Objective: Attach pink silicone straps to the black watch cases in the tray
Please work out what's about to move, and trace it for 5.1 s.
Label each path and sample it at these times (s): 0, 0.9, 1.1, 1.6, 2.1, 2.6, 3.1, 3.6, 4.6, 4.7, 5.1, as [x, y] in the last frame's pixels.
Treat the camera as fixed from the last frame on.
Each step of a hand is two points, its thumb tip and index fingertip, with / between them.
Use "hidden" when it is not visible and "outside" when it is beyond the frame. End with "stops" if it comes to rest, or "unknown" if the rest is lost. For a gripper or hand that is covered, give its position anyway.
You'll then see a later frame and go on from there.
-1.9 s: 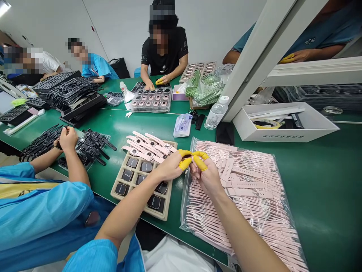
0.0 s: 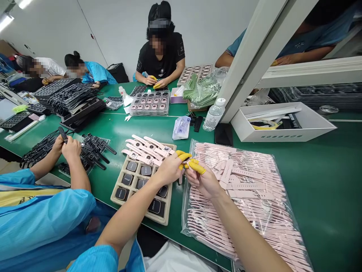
black smartwatch case: [186, 162] [185, 161] [181, 156] [160, 165] [160, 171] [161, 172] [161, 172] hidden hidden hidden hidden
pink perforated strap: [180, 179] hidden hidden [145, 158] [149, 164] [137, 157] stops
pink buckle strap: [189, 166] [189, 164] [188, 158] [173, 172] [173, 179] [177, 183] stops
black smartwatch case: [145, 171] [145, 171] [145, 171] [145, 171] [144, 170] [143, 170] [142, 169] [183, 151] [187, 160] stops
pink perforated strap: hidden hidden hidden hidden hidden [212, 186] [212, 176] [196, 167] [192, 170] [191, 170] [193, 168]
left hand: [181, 165]/[194, 155] [184, 167]/[193, 156] [176, 160]/[184, 147] [150, 162]/[152, 162] [150, 163]/[149, 162] [143, 172]/[144, 169] [143, 170]/[142, 171] [183, 157]/[187, 149] [181, 163]/[195, 156] [180, 164]/[196, 157] [184, 162]/[195, 155]
right hand: [189, 161]/[191, 168] [189, 160]/[190, 165] [188, 162]/[188, 166] [177, 176]/[174, 176] [178, 183]/[177, 180] [203, 175]/[203, 167] [206, 164]/[210, 163] [196, 159]/[193, 164] [191, 163]/[189, 169] [191, 163]/[190, 169] [194, 159]/[193, 163]

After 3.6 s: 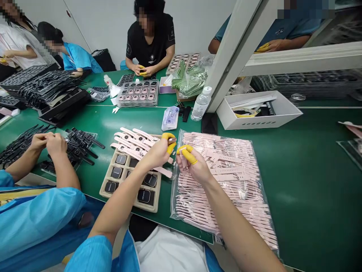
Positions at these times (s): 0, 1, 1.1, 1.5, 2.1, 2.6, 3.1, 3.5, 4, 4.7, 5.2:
black smartwatch case: [171, 141] [174, 150] [175, 150] [175, 150] [173, 153] [172, 148] [167, 145] stops
pink perforated strap: [182, 156] [178, 159] [178, 159] [180, 157] [180, 156] [184, 162] [180, 166] stops
left hand: [171, 147]/[174, 139] [169, 154]/[182, 146] [168, 154]/[183, 146] [172, 152]/[182, 144] [174, 156]/[179, 152] [175, 153]/[175, 145] [174, 148]/[171, 145] [176, 150]/[172, 146] stops
right hand: [182, 149]/[180, 153] [178, 153]/[177, 158] [178, 153]/[177, 159] [180, 148]/[180, 153] [177, 149]/[181, 149] [180, 148]/[178, 149] [176, 151]/[174, 161] [176, 151]/[175, 165] stops

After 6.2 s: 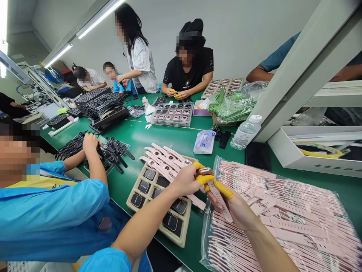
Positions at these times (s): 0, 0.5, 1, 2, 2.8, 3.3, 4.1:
black smartwatch case: [205, 172] [205, 172] [205, 173] [205, 172] [188, 159] [186, 159] [211, 175]
pink perforated strap: [220, 201] [220, 202] [219, 201] [219, 202] [206, 181] [199, 184] [205, 192]
pink buckle strap: hidden hidden hidden hidden [223, 205] [218, 189] [215, 182]
left hand: [213, 179]/[209, 174] [215, 181]/[208, 175] [214, 180]/[208, 175] [214, 180]/[208, 174] [198, 161]/[193, 160] [193, 158]/[190, 155] [204, 178]/[220, 172]
right hand: [215, 180]/[211, 196] [213, 180]/[209, 195] [213, 181]/[208, 191] [213, 181]/[207, 192] [213, 182]/[207, 193] [214, 183]/[218, 192] [214, 180]/[214, 186]

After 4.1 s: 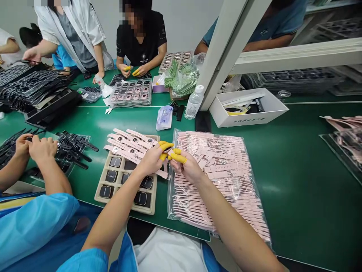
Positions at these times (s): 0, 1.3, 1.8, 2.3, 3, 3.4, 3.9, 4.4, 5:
black smartwatch case: [167, 150] [167, 149] [166, 144] [144, 171] [137, 166] [137, 166] [137, 166] hidden hidden
pink perforated strap: [165, 165] [166, 167] [147, 165] [131, 162] [125, 161] [121, 156] [121, 156] hidden hidden
pink buckle strap: [172, 154] [174, 152] [175, 152] [158, 174] [149, 169] [153, 171] [158, 171] hidden hidden
black smartwatch case: hidden hidden hidden hidden hidden hidden hidden [111, 166] [105, 153]
left hand: [164, 154]/[175, 145] [167, 152]/[172, 141] [163, 147]/[170, 134] [123, 160]/[128, 160] [120, 160]/[122, 161] [120, 159]/[118, 159] [112, 169]/[113, 164] [115, 166]/[114, 162] [102, 158]/[103, 153]
right hand: [170, 154]/[171, 158] [171, 152]/[172, 155] [169, 159]/[168, 152] [160, 170]/[157, 166] [149, 176]/[146, 171] [157, 169]/[154, 166] [168, 159]/[166, 156] unknown

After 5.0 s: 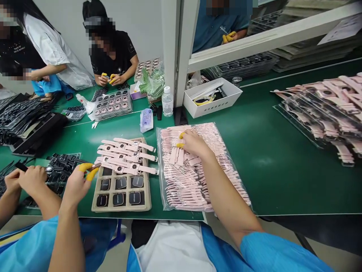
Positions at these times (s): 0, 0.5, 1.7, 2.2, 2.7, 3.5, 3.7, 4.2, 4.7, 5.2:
black smartwatch case: [96, 165] [139, 135] [145, 141] [152, 145] [154, 146] [155, 149] [155, 149] [138, 139] [151, 144] [155, 147]
pink perforated strap: [181, 156] [182, 154] [205, 121] [154, 152] [156, 150] [158, 150] [157, 150] [151, 149] [159, 161] [156, 163]
left hand: [94, 171]/[94, 166] [141, 138]/[137, 135] [148, 141]/[144, 139] [147, 150]/[157, 139] [149, 149]/[158, 141] [153, 151]/[158, 145] [153, 151]/[159, 146] [139, 138]/[138, 137] [151, 147]/[154, 139] [152, 149]/[158, 142]
right hand: [178, 144]/[180, 141] [181, 139]/[185, 140] [195, 122]/[199, 125] [152, 152]/[153, 152] [153, 148]/[156, 150] [154, 148]/[159, 150] [154, 148]/[159, 151] [152, 147]/[154, 158] [154, 147]/[158, 150] [153, 148]/[159, 152]

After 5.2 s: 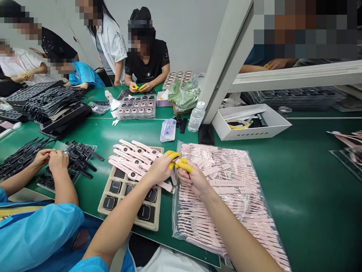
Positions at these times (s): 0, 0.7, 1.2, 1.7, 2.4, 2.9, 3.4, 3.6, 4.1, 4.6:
black smartwatch case: [175, 159] [177, 163] [174, 156] [169, 156] [146, 173] stops
pink perforated strap: [173, 177] [174, 182] [172, 178] [153, 171] [128, 163] stops
pink buckle strap: [179, 164] [182, 168] [180, 163] [181, 162] [162, 180] stops
pink silicone strap: hidden hidden hidden hidden [188, 173] [188, 173] [188, 172] [189, 171] [186, 158] [193, 158]
left hand: [172, 161]/[181, 155] [176, 168]/[183, 160] [175, 159]/[179, 148] [169, 156]/[174, 143] [106, 174]/[114, 171] [112, 173]/[113, 171] [112, 165]/[111, 164] [131, 185]/[132, 183] [143, 195]/[143, 195] [143, 189]/[146, 189]
right hand: [178, 161]/[181, 166] [179, 161]/[185, 169] [180, 161]/[181, 163] [180, 163]/[178, 157] [186, 162]/[186, 154] [183, 176]/[181, 170] [183, 164]/[180, 162] [183, 161]/[181, 160] [183, 156]/[182, 156] [190, 155]/[184, 157]

